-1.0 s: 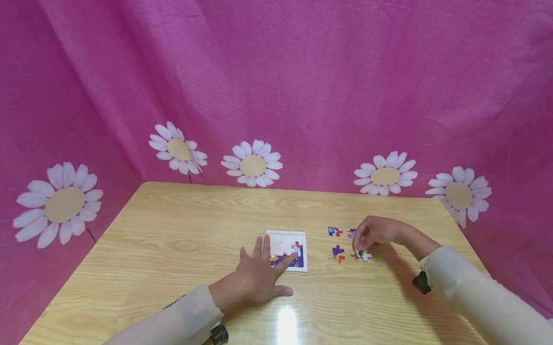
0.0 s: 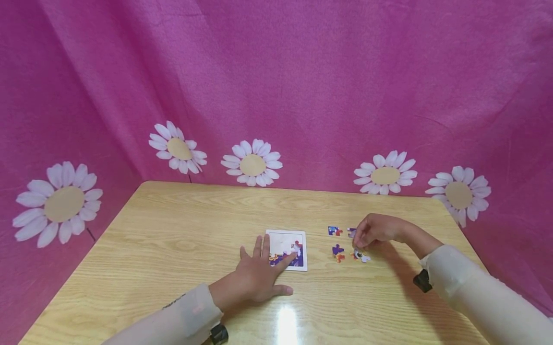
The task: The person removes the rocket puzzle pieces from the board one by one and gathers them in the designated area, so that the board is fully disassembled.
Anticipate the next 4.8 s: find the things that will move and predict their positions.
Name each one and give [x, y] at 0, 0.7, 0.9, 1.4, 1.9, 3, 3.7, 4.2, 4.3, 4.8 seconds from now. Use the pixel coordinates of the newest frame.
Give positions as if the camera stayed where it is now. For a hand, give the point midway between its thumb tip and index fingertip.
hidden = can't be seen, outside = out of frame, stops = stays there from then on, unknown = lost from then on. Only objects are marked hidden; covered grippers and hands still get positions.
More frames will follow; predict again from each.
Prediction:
right hand: [356, 243] [347, 240] [343, 239] [327, 237] [311, 235] [299, 238] stops

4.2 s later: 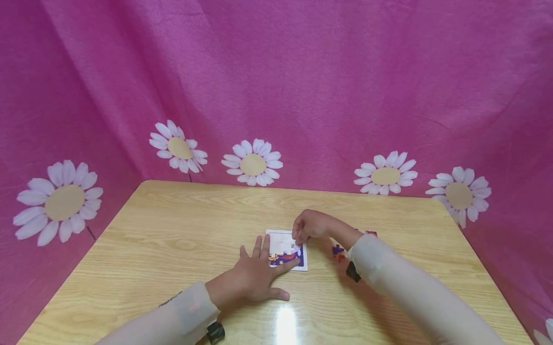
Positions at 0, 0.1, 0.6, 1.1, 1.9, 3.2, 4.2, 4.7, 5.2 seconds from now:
white and purple puzzle piece: [297, 248] [297, 248] [298, 248] [298, 247] [300, 246] [331, 249] [361, 251] [377, 254] [383, 256]
right hand: [300, 239] [300, 238] [299, 239] [298, 238] [302, 235] [330, 236] [359, 238] [373, 242] [377, 244]

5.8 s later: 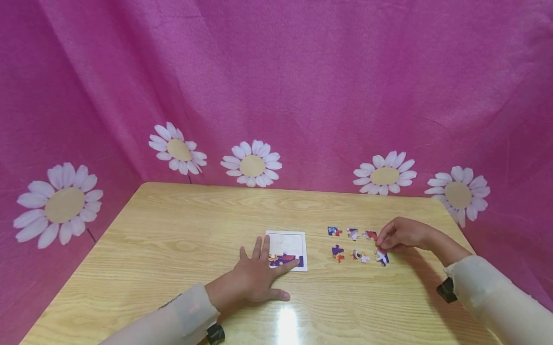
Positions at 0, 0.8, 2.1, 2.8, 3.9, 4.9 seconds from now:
right hand: [378, 243] [363, 237] [302, 236] [290, 237] [291, 237] [279, 243]

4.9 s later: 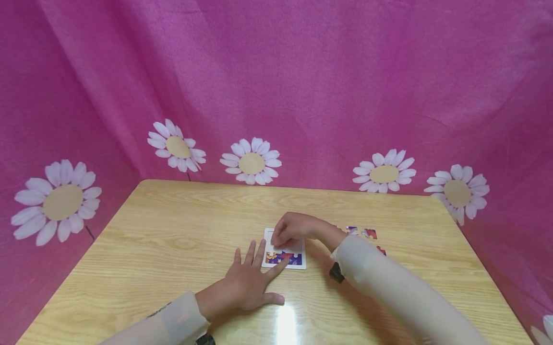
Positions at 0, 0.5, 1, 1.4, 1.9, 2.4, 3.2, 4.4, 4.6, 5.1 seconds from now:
orange and purple corner puzzle piece: [273, 258] [273, 257] [273, 257] [274, 256] [274, 257] [276, 254] [294, 249] [330, 262] [336, 267] [343, 271]
right hand: [279, 241] [275, 246] [275, 248] [275, 248] [275, 248] [278, 245] [294, 241] [327, 253] [334, 256] [341, 261]

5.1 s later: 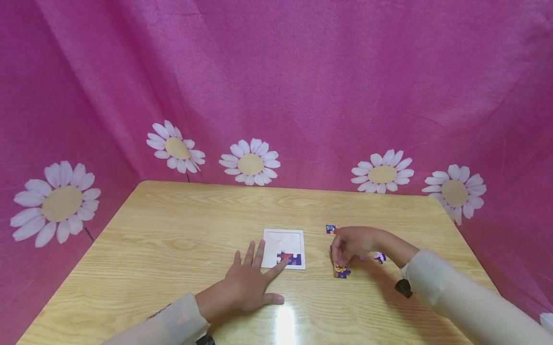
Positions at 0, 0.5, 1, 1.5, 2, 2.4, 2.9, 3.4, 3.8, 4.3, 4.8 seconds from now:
right hand: [339, 261] [341, 260] [330, 258] [299, 243] [285, 241] [284, 240] [284, 240] [284, 242] [284, 243] stops

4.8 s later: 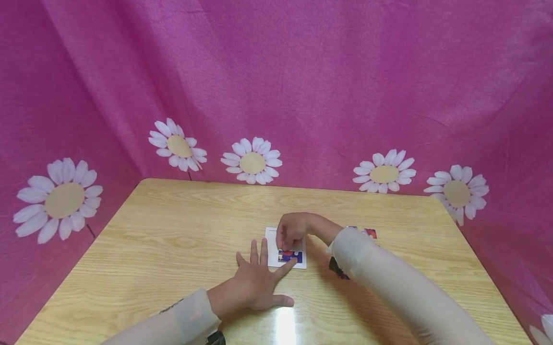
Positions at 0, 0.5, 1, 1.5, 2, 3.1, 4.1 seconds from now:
red and purple puzzle piece: [287, 255] [287, 255] [286, 252] [293, 248] [307, 248] [345, 264] [368, 272]
right hand: [287, 246] [287, 246] [285, 242] [292, 238] [305, 238] [345, 251] [365, 259]

